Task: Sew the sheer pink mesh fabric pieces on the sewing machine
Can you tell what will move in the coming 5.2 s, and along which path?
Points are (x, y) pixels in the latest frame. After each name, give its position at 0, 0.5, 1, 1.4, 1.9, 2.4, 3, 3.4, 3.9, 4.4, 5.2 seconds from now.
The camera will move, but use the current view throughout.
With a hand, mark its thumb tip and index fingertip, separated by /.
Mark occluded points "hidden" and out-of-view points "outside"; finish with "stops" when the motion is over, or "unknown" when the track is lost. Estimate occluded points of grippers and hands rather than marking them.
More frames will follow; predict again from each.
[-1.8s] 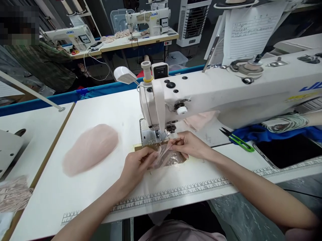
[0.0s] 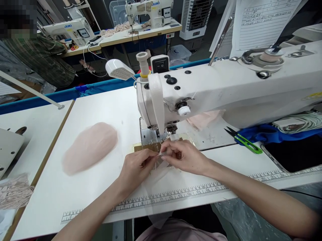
sheer pink mesh piece: (162, 172) (161, 173) (162, 174) (162, 174) (163, 177) (167, 175) (168, 165) (167, 162) (167, 160) (167, 161) (164, 154)
left hand: (156, 156)/(158, 158) (156, 157)/(156, 159) (157, 158)/(158, 159) (157, 159)/(158, 160) (157, 160)/(158, 161) (159, 157)/(159, 156) (160, 156)/(165, 148) (159, 153)/(163, 143) stops
right hand: (163, 158)/(162, 155) (163, 157)/(163, 158) (163, 160)/(162, 158) (164, 157)/(160, 158) (170, 167)/(168, 172) (165, 150)/(164, 154) (169, 141)/(164, 142) (163, 143)/(165, 142) (166, 141)/(169, 146) (166, 141)/(170, 146) (166, 154)/(167, 149)

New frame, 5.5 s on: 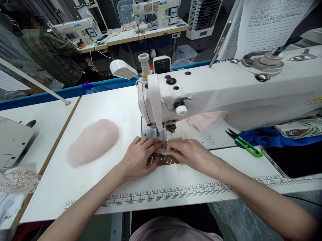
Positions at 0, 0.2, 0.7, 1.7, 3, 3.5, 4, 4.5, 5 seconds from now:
sheer pink mesh piece: (163, 150) (165, 146) (166, 141) (163, 149) (161, 145) (160, 144) (159, 142) stops
left hand: (158, 154)/(163, 145) (157, 144)/(162, 145) (154, 140)/(160, 141) (157, 151)/(163, 146) (157, 149)/(163, 143) (156, 148)/(162, 141) (156, 145)/(160, 138) (157, 143)/(159, 136) (157, 143)/(159, 135)
right hand: (171, 150)/(171, 155) (166, 151)/(164, 145) (166, 141)/(167, 142) (167, 147)/(166, 151) (165, 146)/(162, 143) (165, 147)/(161, 143) (165, 143)/(161, 142) (163, 142)/(162, 142) (161, 144)/(164, 135)

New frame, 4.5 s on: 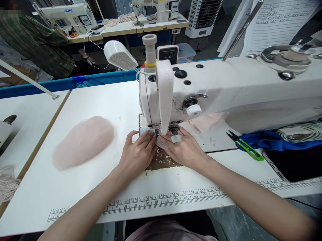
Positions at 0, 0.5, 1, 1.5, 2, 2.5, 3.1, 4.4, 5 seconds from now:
left hand: (156, 144)/(159, 137) (156, 145)/(158, 136) (153, 146)/(152, 139) (151, 144)/(155, 136) (159, 151)/(160, 141) (161, 152)/(161, 140) (161, 155)/(160, 141) (155, 140)/(157, 138) (155, 152)/(162, 144)
right hand: (163, 143)/(162, 143) (161, 146)/(164, 136) (179, 135)/(171, 140) (170, 146)/(160, 146) (173, 143)/(163, 139) (172, 142)/(163, 138) (173, 142)/(162, 138) (161, 138)/(162, 139) (167, 146)/(162, 150)

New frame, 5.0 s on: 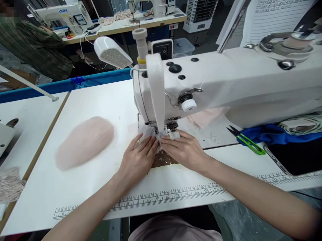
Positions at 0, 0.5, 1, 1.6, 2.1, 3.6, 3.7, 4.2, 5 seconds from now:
sheer pink mesh piece: (156, 137) (153, 134) (153, 132) (152, 131) (152, 130) (99, 192) (93, 193) (87, 139) (84, 144)
left hand: (154, 149)/(161, 141) (153, 148)/(161, 139) (155, 148)/(161, 141) (155, 148)/(160, 139) (154, 141)/(158, 132) (70, 195)/(76, 191) (56, 194)/(63, 192) (83, 117)/(88, 117) (132, 157)/(136, 152)
right hand: (166, 143)/(162, 147) (167, 142)/(162, 146) (165, 139)/(161, 141) (163, 141)/(160, 140) (162, 138)/(163, 139) (96, 197)/(106, 190) (88, 194)/(100, 187) (102, 133)/(104, 127) (200, 131)/(189, 129)

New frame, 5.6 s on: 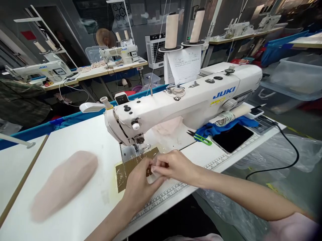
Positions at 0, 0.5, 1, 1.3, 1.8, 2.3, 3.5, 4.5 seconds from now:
sheer pink mesh piece: (157, 171) (138, 202) (143, 186) (142, 179) (140, 178) (139, 178) (147, 181) (146, 166)
left hand: (164, 174)/(156, 169) (132, 168)/(136, 171) (140, 165)/(139, 163) (136, 164)/(135, 160) (134, 166)/(134, 168) (134, 166)/(136, 168) (140, 174)/(142, 166) (136, 164)/(140, 153)
right hand: (154, 167)/(160, 171) (138, 179)/(152, 185) (142, 169)/(147, 168) (139, 162)/(141, 164) (139, 162)/(139, 165) (139, 163)/(136, 164) (140, 158)/(138, 158) (148, 154)/(142, 155)

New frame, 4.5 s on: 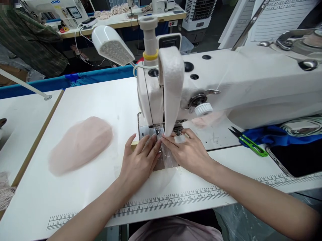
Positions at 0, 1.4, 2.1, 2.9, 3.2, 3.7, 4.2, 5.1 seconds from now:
sheer pink mesh piece: (168, 157) (164, 151) (161, 148) (161, 151) (163, 152) (161, 150) (158, 144) (159, 136)
left hand: (157, 151)/(164, 140) (157, 153)/(160, 146) (155, 153)/(159, 146) (160, 156)/(155, 158) (156, 161)/(165, 153) (153, 157)/(163, 147) (152, 146)/(161, 138) (153, 135)/(159, 138)
right hand: (172, 143)/(164, 142) (173, 145)/(166, 144) (173, 147)/(169, 148) (171, 150)/(169, 153) (172, 154)/(170, 160) (172, 150)/(168, 156) (171, 139)/(166, 144) (169, 134)/(169, 140)

